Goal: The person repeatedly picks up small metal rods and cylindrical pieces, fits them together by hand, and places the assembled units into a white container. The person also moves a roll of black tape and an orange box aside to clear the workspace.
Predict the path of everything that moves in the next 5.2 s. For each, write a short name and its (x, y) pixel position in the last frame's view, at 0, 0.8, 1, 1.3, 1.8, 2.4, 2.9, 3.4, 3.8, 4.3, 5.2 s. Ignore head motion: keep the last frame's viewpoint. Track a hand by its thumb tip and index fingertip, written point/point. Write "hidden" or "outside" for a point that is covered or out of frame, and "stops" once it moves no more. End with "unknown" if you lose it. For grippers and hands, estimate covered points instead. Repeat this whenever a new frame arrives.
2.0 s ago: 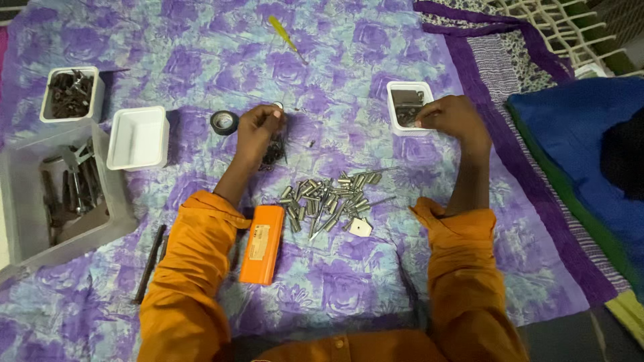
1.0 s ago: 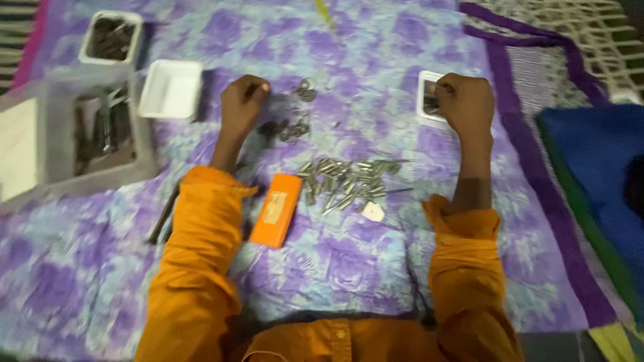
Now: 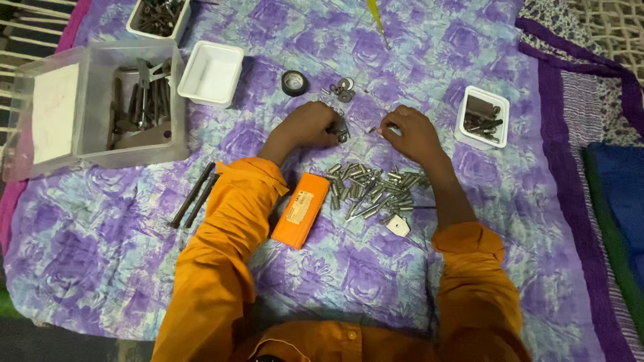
short thin metal pin: hidden (353, 127) (351, 124) (366, 122) (506, 99) hidden hidden hidden hidden hidden hidden
left hand: (334, 141)/(330, 129) (353, 127)/(359, 119) (352, 125)/(360, 119) (354, 134)/(360, 120) (346, 121)/(349, 111) (356, 126)/(358, 107) (335, 123)/(340, 114) (328, 133)/(338, 127) (329, 142)/(338, 126) (328, 139)/(337, 124) (332, 108)/(335, 102)
right hand: (381, 132)/(385, 127) (352, 139)/(354, 121) (355, 137)/(354, 121) (369, 125)/(370, 114) (500, 98)/(499, 86) (364, 134)/(364, 120) (486, 107)/(481, 99) (422, 108)/(418, 100) (379, 135)/(375, 130) (441, 106)/(439, 99) (472, 114)/(475, 111)

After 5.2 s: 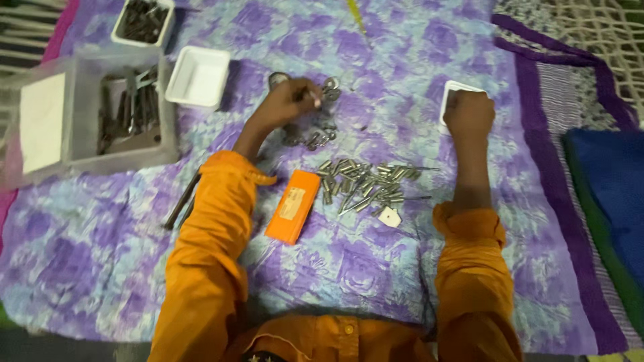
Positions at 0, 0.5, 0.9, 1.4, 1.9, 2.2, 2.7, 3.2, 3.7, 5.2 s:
long dark hex bolt: (181, 201) hidden hidden hidden (200, 223) (226, 195) (274, 145) (246, 122) stops
long rusty bolt: hidden (242, 161) (234, 168) (227, 160) (221, 153) (238, 135) (288, 89) (307, 90) (279, 73) (347, 109)
left hand: (316, 107)/(319, 101) (234, 136)/(206, 132) (250, 170)/(233, 144) (214, 168)/(212, 159) (224, 166)/(209, 165) (244, 147)/(229, 147) (292, 92)/(286, 99) (303, 91)/(300, 91) (286, 74)/(290, 79) (334, 114)/(338, 114)
right hand: (454, 105)/(456, 102) (456, 101)/(462, 102) (447, 105)/(448, 102) (476, 105)/(473, 97) (437, 101)/(451, 102) (438, 109)/(452, 105) (449, 103)/(456, 104) (446, 106)/(448, 97) (446, 89)/(447, 85) (364, 108)/(362, 95)

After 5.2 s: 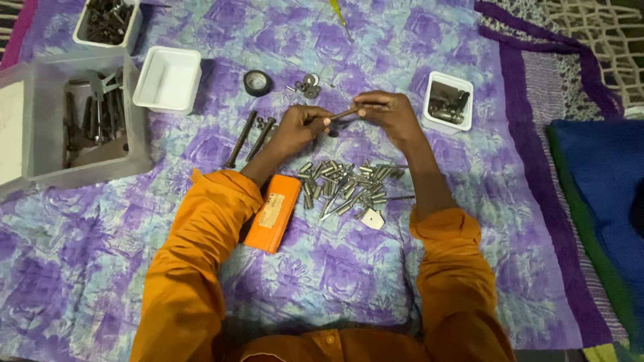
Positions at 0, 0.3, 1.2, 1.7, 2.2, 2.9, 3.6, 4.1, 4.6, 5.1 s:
long rusty bolt: (342, 114) (339, 112) (326, 120) (323, 122) (330, 115) (300, 88) (292, 99) stops
dark steel bolt: (260, 140) (260, 140) (260, 140) (260, 140) (260, 140) (260, 140) (260, 140) (269, 142) (320, 116) (324, 116)
small cylindrical metal piece: (370, 107) (373, 107) (367, 111) (362, 111) (358, 108) (367, 109) (367, 114) (360, 116) (355, 115) (356, 106)
left hand: (328, 120)/(332, 120) (329, 119)/(335, 121) (328, 122)/(331, 124) (329, 123)/(332, 117) (327, 122)/(318, 116) (303, 90)/(313, 98) (263, 113)/(250, 111) (286, 129)/(289, 120) (301, 100)/(298, 97) (312, 124)/(317, 117)
right hand: (359, 114)/(357, 100) (363, 113)/(359, 104) (355, 121)/(353, 107) (358, 105)/(363, 120) (359, 96)/(354, 117) (358, 114)/(354, 108) (360, 116)/(355, 107) (352, 117)/(354, 109) (347, 119)/(344, 106) (350, 114)/(348, 100)

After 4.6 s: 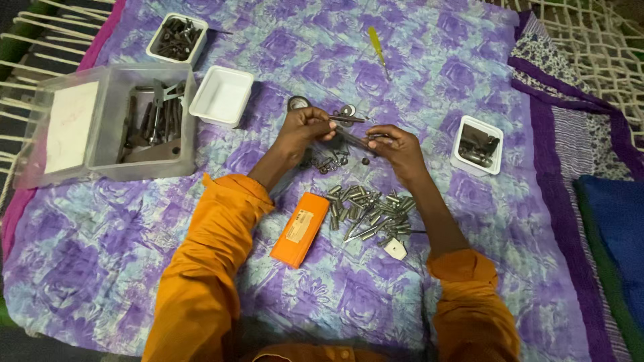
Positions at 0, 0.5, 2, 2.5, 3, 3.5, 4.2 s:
dark steel bolt: (349, 138) (353, 138) (351, 142) (355, 149) (360, 146) (312, 124) (299, 110)
left hand: (332, 122)/(328, 119) (339, 145)/(344, 139) (343, 146)/(344, 144) (351, 155)/(352, 150) (354, 153)/(351, 143) (322, 109)/(321, 131) (302, 113)/(305, 116)
right hand: (371, 144)/(370, 131) (375, 140)/(374, 127) (368, 141)/(366, 138) (375, 136)/(376, 153) (383, 127)/(379, 152) (375, 138)/(379, 133) (370, 154)/(372, 147)

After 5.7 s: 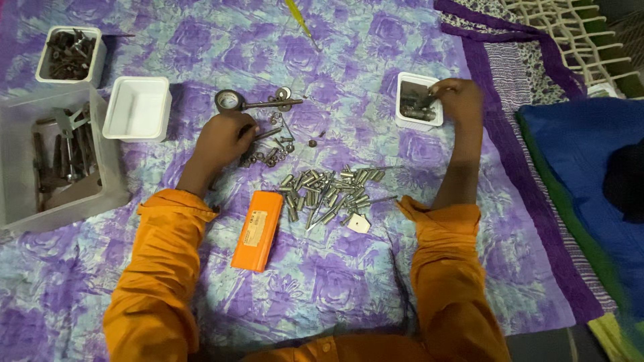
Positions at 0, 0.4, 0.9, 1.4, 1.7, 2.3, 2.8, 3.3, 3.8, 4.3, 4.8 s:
small metal divider tool: hidden hidden hidden hidden hidden hidden hidden hidden hidden (438, 104) (429, 80)
left hand: (256, 130)/(252, 128) (257, 133)/(253, 129) (259, 134)/(252, 130) (257, 133)/(253, 129) (258, 133)/(252, 128) (258, 134)/(253, 129) (258, 134)/(253, 129) (259, 133)/(254, 128) (259, 135)/(255, 130) (259, 132)/(253, 128) (268, 142)/(267, 135)
right hand: (440, 89)/(440, 86) (439, 89)/(438, 87) (433, 99)/(433, 90) (441, 97)/(451, 87) (441, 89)/(446, 82) (409, 88)/(411, 83) (442, 92)/(443, 89) (442, 89)/(441, 86) (439, 99)/(440, 92) (456, 86)/(461, 82) (432, 80)/(442, 72)

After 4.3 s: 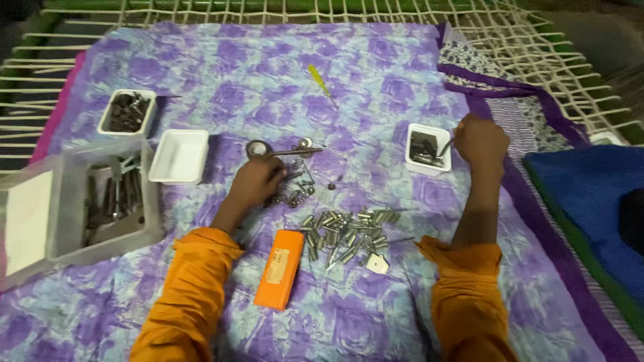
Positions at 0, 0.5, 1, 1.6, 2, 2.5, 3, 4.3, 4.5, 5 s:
dark steel bolt: (287, 177) hidden hidden hidden hidden (267, 184) stops
small metal divider tool: (446, 147) (435, 127) (428, 106) (314, 161) (309, 158) hidden hidden hidden hidden hidden
left hand: (285, 173)/(279, 170) (292, 182)/(291, 176) (296, 174)/(294, 168) (309, 163)/(309, 146) (309, 157)/(307, 149) (422, 115)/(412, 124) (449, 131)/(445, 124) (317, 168)/(316, 168) (318, 164)/(317, 171) (317, 162)/(313, 164)
right hand: (460, 131)/(465, 128) (438, 127)/(447, 120) (427, 111)/(426, 106) (312, 164)/(314, 153) (312, 169)/(307, 162) (322, 189)/(323, 183) (321, 196)/(321, 186) (318, 169)/(320, 161) (317, 175)/(317, 164) (345, 148)/(340, 143)

